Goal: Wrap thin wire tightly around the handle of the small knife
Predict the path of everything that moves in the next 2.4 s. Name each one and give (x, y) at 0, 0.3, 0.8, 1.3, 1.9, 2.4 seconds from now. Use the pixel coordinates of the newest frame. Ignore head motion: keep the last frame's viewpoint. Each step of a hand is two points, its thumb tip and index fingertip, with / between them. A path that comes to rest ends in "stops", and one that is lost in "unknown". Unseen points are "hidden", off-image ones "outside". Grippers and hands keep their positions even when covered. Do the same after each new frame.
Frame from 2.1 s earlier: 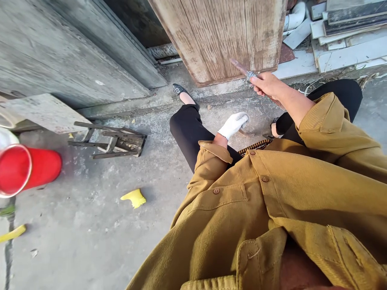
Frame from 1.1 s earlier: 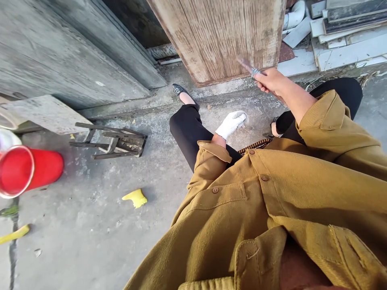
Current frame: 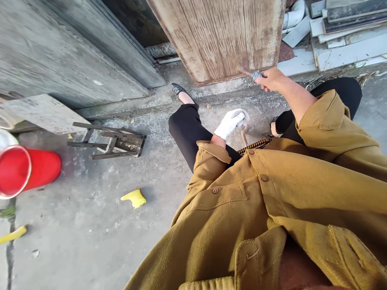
small knife with wire-wrapped handle: (255, 75) (257, 120) (244, 94) (254, 129) (251, 88) (246, 115)
left hand: (248, 110)/(244, 117) (243, 104)/(239, 114) unknown
right hand: (254, 83)/(261, 88) (257, 123)/(267, 118) (241, 98)/(250, 102) (257, 134)/(265, 125) (250, 94)/(259, 96) (246, 119)/(256, 116)

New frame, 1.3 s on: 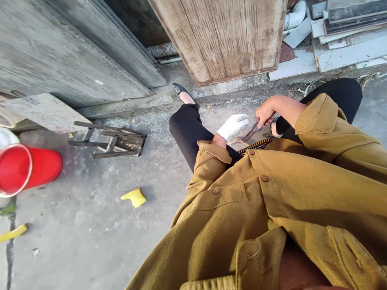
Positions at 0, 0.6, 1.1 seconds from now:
small knife with wire-wrapped handle: (255, 129) (252, 88) (246, 115)
right hand: (257, 134)/(266, 125) (250, 94)/(260, 97) (247, 119)/(257, 116)

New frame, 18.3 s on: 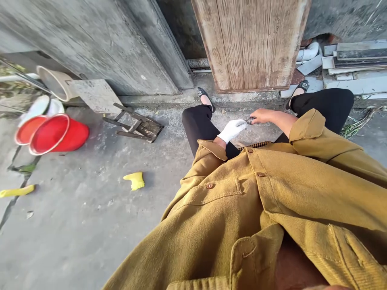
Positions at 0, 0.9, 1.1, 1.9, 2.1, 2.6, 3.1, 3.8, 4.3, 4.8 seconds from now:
small knife with wire-wrapped handle: (250, 121) (252, 128) (254, 133) (252, 127) (256, 129) (249, 107) (252, 132) (255, 127) (249, 112) (259, 121)
short pale wooden stick: hidden hidden hidden (247, 139) (240, 140) (240, 141) (240, 143) (241, 142) (241, 139) (238, 143)
right hand: (252, 124)/(252, 123) (252, 131)/(255, 130) (254, 137)/(259, 136) (254, 130)/(254, 129) (258, 134)/(258, 132) (248, 110)/(249, 106) (255, 135)/(252, 132) (256, 131)/(256, 129) (249, 120)/(249, 119) (261, 126)/(262, 121)

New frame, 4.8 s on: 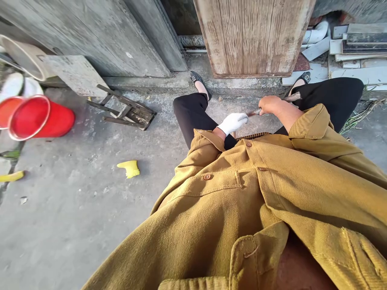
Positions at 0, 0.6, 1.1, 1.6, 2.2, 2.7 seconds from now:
small knife with wire-wrapped handle: (258, 112) (254, 84) (252, 125) (253, 98) (249, 105) (255, 122)
right hand: (259, 117)/(261, 112) (249, 90)/(253, 94) (255, 129)/(256, 127) (250, 102)/(256, 102) (249, 110)/(251, 113) (256, 126)/(261, 124)

